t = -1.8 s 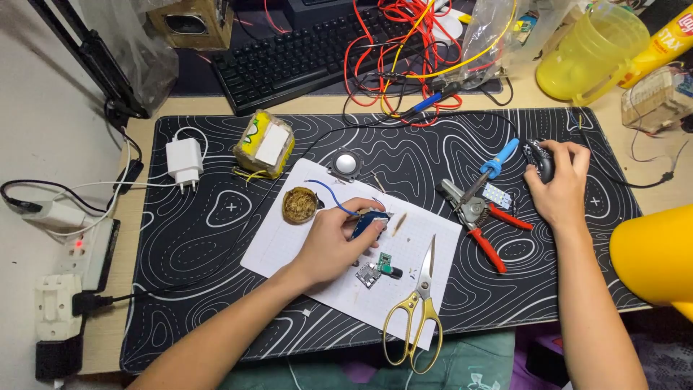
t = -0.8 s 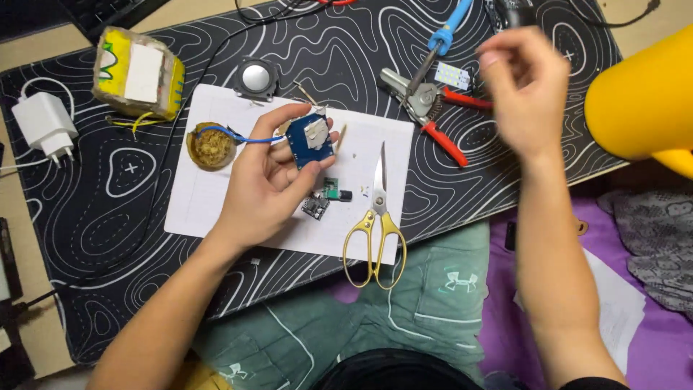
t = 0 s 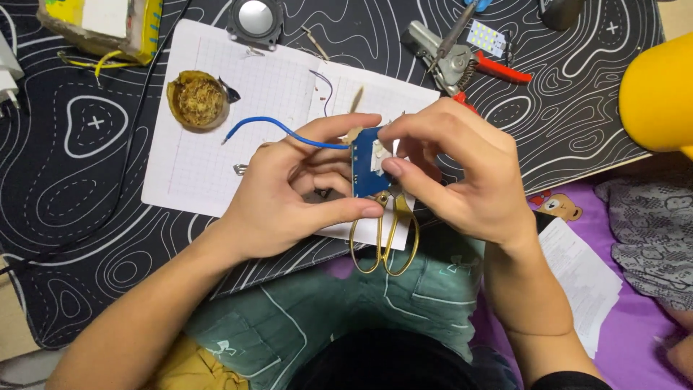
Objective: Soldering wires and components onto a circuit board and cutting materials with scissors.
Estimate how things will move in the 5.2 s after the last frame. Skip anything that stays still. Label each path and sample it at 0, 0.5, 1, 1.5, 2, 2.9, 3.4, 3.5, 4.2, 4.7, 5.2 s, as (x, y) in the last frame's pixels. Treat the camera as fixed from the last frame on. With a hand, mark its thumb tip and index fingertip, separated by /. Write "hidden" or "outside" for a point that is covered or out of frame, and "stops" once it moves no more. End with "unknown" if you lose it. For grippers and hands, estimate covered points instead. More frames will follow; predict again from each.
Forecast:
blue circuit board with blue wire: (371, 163) (355, 129) (362, 133) (370, 145) (371, 147) (344, 128) (346, 122) (348, 120) (351, 122) stops
blue-handled soldering iron: (472, 7) (472, 7) (472, 7) hidden hidden hidden hidden hidden (484, 64) (485, 77) (493, 89)
left hand: (376, 215)/(378, 122) (363, 161)/(335, 128) (367, 155)/(351, 135) (367, 170)/(357, 143) (374, 162)/(360, 146) (353, 138)/(338, 99) (333, 116)/(326, 102) (335, 119)/(325, 101) (341, 123)/(328, 104) (337, 121)/(325, 106) (343, 126)/(327, 109)
right hand: (383, 157)/(386, 139) (483, 116)/(488, 120) (455, 148)/(456, 148) (373, 169)/(378, 162) (382, 161)/(385, 163) (528, 78)/(518, 83) unknown

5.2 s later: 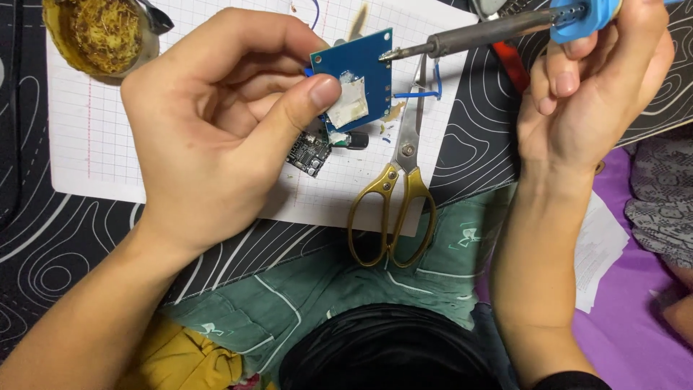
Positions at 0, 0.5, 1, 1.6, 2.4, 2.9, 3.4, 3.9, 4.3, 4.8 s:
blue circuit board with blue wire: (353, 82) (354, 84) (349, 83) (351, 82) (349, 85) (332, 80) (342, 82) (343, 85) (348, 85) (349, 84)
blue-handled soldering iron: (566, 15) (570, 20) (581, 23) (562, 27) (575, 41) (580, 50) (590, 63) (595, 70) (595, 67) (591, 62)
left hand: (337, 81)/(312, 52) (335, 81)/(316, 55) (330, 79)/(307, 44) (332, 78)/(311, 49) (327, 71)/(316, 48) (292, 51)/(266, 42) (306, 50)/(285, 43) (309, 58)/(285, 51) (318, 71)/(294, 63) (321, 75)/(297, 67)
right hand: outside/(597, 39) outside/(607, 39) (645, 12)/(609, 45) (631, 12)/(600, 45) (641, 37)/(601, 70) (631, 83)/(586, 88) (636, 94)/(592, 104) (637, 99)/(594, 105) (637, 96)/(601, 105) (635, 84)/(596, 97)

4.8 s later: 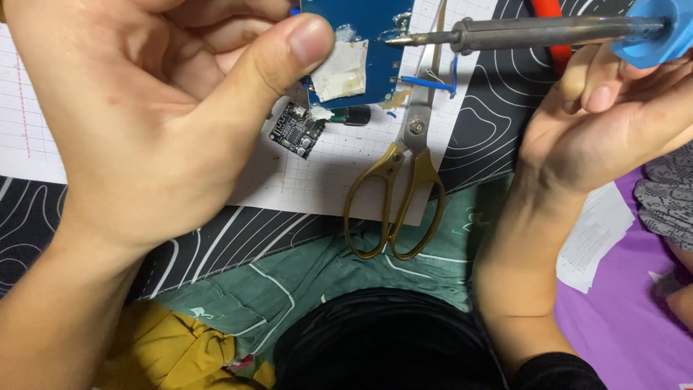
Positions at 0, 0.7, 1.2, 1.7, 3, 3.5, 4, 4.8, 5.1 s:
blue circuit board with blue wire: (354, 51) (356, 51) (347, 61) (328, 60) (338, 46) (351, 57) stops
blue-handled soldering iron: (643, 28) (644, 23) (648, 24) (641, 67) (646, 65) (650, 41) (650, 43) (648, 50) (647, 45)
left hand: (318, 37)/(288, 26) (324, 51)/(290, 38) (308, 19)/(273, 9) (290, 17)/(265, 8) (295, 57)/(258, 34) (309, 58)/(271, 28) (303, 56)/(263, 20) (306, 48)/outside (305, 46)/outside
right hand: outside/(642, 72) outside/(647, 64) (686, 62)/(650, 79) (667, 102)/(627, 106) (680, 112)/(637, 105) (685, 79)/(638, 89) (680, 82)/(639, 92) (684, 76)/(642, 95) (682, 74)/(644, 91)

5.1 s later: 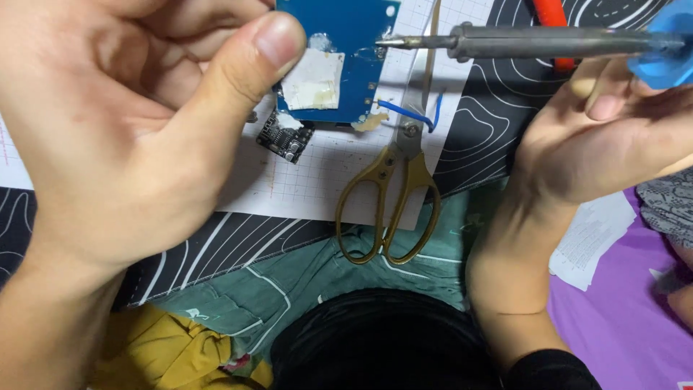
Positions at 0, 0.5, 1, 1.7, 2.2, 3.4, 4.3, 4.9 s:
blue circuit board with blue wire: (332, 61) (299, 54) (283, 48) (290, 47) (294, 40) outside (326, 28) (327, 37)
blue-handled soldering iron: (651, 42) (627, 36) (633, 48) (619, 51) (621, 66) (631, 35) (630, 47) (637, 42)
left hand: (287, 49)/outside (259, 12)/outside (245, 5)/outside (265, 8)/outside outside outside (272, 30)/outside (279, 69)/outside
right hand: (686, 74)/(646, 91) (691, 52)/(618, 85) outside/(627, 99) (692, 62)/(628, 99) outside/(647, 65) outside/(629, 73) (680, 64)/(619, 88) outside/(653, 51)

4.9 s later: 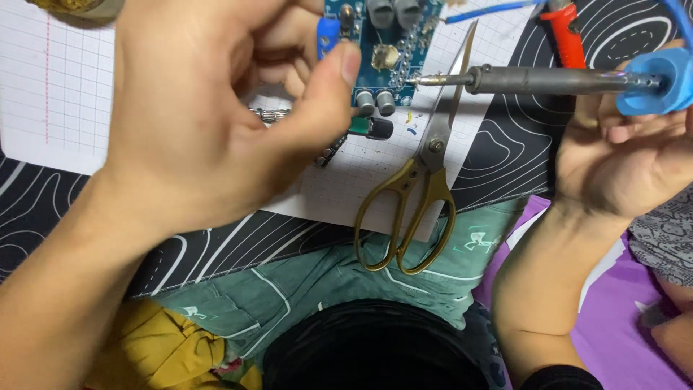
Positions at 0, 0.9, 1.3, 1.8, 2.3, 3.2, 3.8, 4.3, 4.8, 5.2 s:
blue circuit board with blue wire: (379, 50) (433, 104) (374, 41) (366, 22) (376, 16) (391, 22) (385, 14) (409, 37) (424, 62) (409, 62)
blue-handled soldering iron: (644, 82) (638, 75) (639, 73) (645, 82) (663, 82) (649, 92) (661, 98) (651, 97) (663, 92) (665, 81)
left hand: (327, 75)/outside (369, 111)/(392, 94) (344, 63)/(346, 22) (324, 44)/(323, 7) (339, 55)/(338, 19) (346, 41)/(342, 10) (340, 38)/(331, 10) (360, 68)/outside (369, 93)/(366, 30) (362, 76)/(353, 25)
right hand: outside/(658, 92) outside/(672, 58) outside/(668, 55) outside/(641, 100) outside/(672, 79) outside/(691, 70) outside/(665, 101) outside/(661, 91) outside/(675, 89) outside/(670, 75)

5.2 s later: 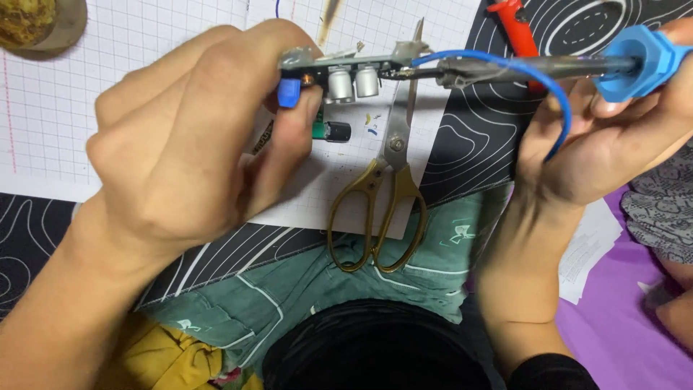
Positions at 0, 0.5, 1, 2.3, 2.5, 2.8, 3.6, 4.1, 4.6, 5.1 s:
blue circuit board with blue wire: (349, 69) (330, 57) (322, 40) outside outside outside outside (279, 38) (295, 38) (295, 38)
blue-handled soldering iron: (622, 66) (606, 76) (619, 75) (527, 168) (592, 158) (556, 167) (482, 171) (663, 51) (551, 110) (518, 89)
gold-handled scissors: (391, 160) (391, 160) (391, 160) (391, 160) (391, 160) (391, 160) (391, 160) (391, 160) (391, 160) (369, 198)
left hand: (300, 87)/(294, 38) (287, 56)/(285, 46) (279, 27)/(275, 28) outside/(229, 12) outside/(204, 26) outside/(231, 3) outside/(199, 1) (263, 28)/(226, 65) (445, 239)/(334, 168) (388, 265)/(334, 217)
right hand: (684, 64)/(626, 60) (683, 74)/(639, 53) (674, 87)/(646, 56) (533, 181)/(591, 213) (622, 236)/(571, 188) (584, 242)/(556, 180) (504, 184)/(512, 190) outside/(658, 96) (616, 134)/(612, 97) (577, 113)/(583, 75)

